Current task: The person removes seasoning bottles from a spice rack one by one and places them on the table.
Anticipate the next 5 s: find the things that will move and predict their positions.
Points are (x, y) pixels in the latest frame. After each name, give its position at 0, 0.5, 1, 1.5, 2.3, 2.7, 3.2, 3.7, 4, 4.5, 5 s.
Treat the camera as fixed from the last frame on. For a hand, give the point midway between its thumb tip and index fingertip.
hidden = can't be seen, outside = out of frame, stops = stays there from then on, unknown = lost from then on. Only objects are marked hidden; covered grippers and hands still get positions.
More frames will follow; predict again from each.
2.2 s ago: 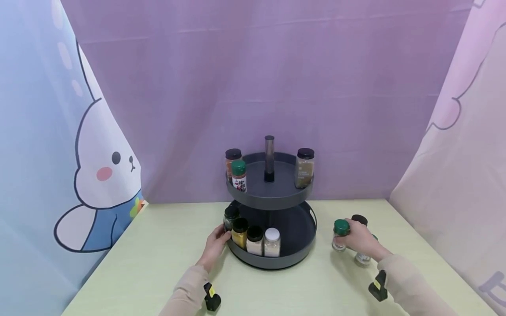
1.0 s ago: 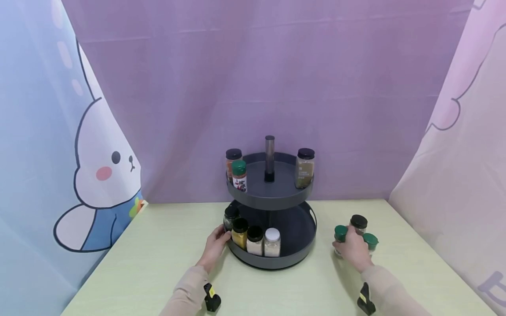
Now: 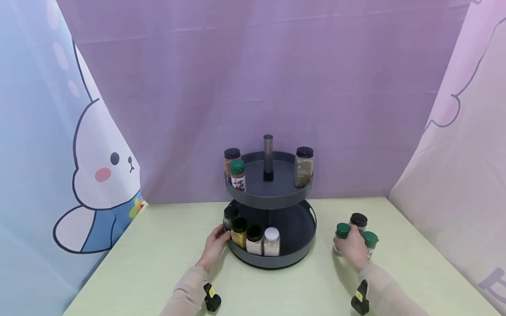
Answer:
right hand: (343, 232) (341, 228) (334, 220) (307, 226) (277, 241) (269, 242) stops

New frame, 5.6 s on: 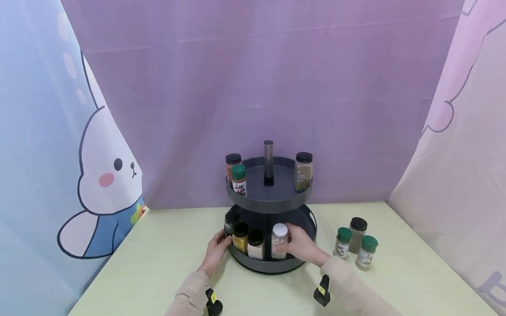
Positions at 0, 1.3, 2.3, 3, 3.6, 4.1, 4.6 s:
white-lidded glass jar of white seasoning: (279, 241) (303, 237) (328, 244) (343, 254) (352, 260) (355, 263) (356, 264)
right hand: (272, 240) (296, 234) (321, 242) (336, 251) (346, 257) (349, 261) (350, 261)

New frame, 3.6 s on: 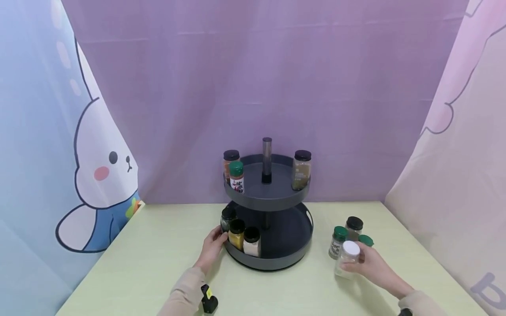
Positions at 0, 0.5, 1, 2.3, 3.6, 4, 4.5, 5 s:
right hand: (342, 256) (344, 259) (345, 260) (349, 258) (355, 268) (362, 271) (378, 263) (388, 256)

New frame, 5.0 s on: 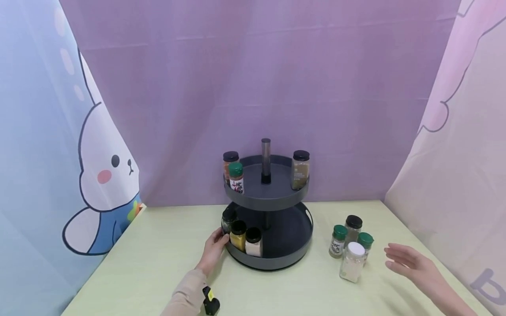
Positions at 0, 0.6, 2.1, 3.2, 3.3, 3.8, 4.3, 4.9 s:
right hand: (387, 253) (366, 244) (299, 238) (285, 244) (283, 244) (273, 244) (267, 244) (257, 242)

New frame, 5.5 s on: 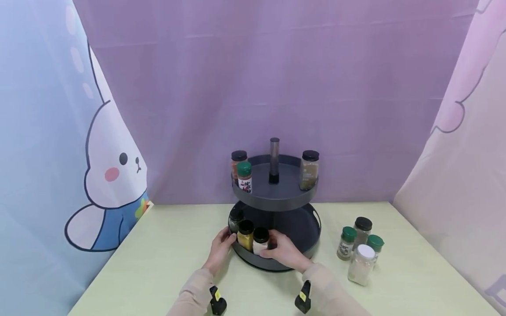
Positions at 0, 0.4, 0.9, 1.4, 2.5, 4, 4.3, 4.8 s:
black-lidded glass jar of white seasoning: (261, 242) (260, 242) (260, 242) (260, 242) (261, 243) (278, 238) (282, 238) (291, 241)
right hand: (259, 244) (256, 245) (255, 245) (255, 246) (257, 247) (272, 240) (276, 240) (285, 243)

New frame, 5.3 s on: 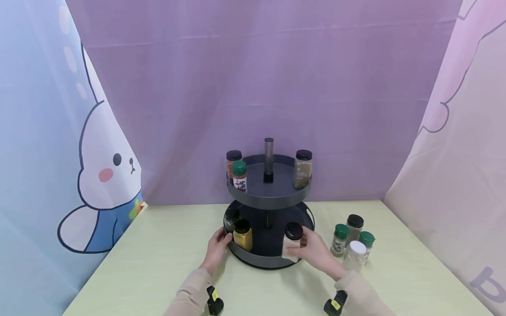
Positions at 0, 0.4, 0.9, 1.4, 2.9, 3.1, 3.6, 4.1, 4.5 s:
black-lidded glass jar of white seasoning: (292, 241) (296, 243) (303, 245) (310, 250) (352, 266) (356, 268) (364, 271) (372, 273) (376, 271)
right hand: (286, 243) (290, 244) (296, 246) (304, 250) (346, 267) (349, 267) (358, 271) (367, 273) (372, 271)

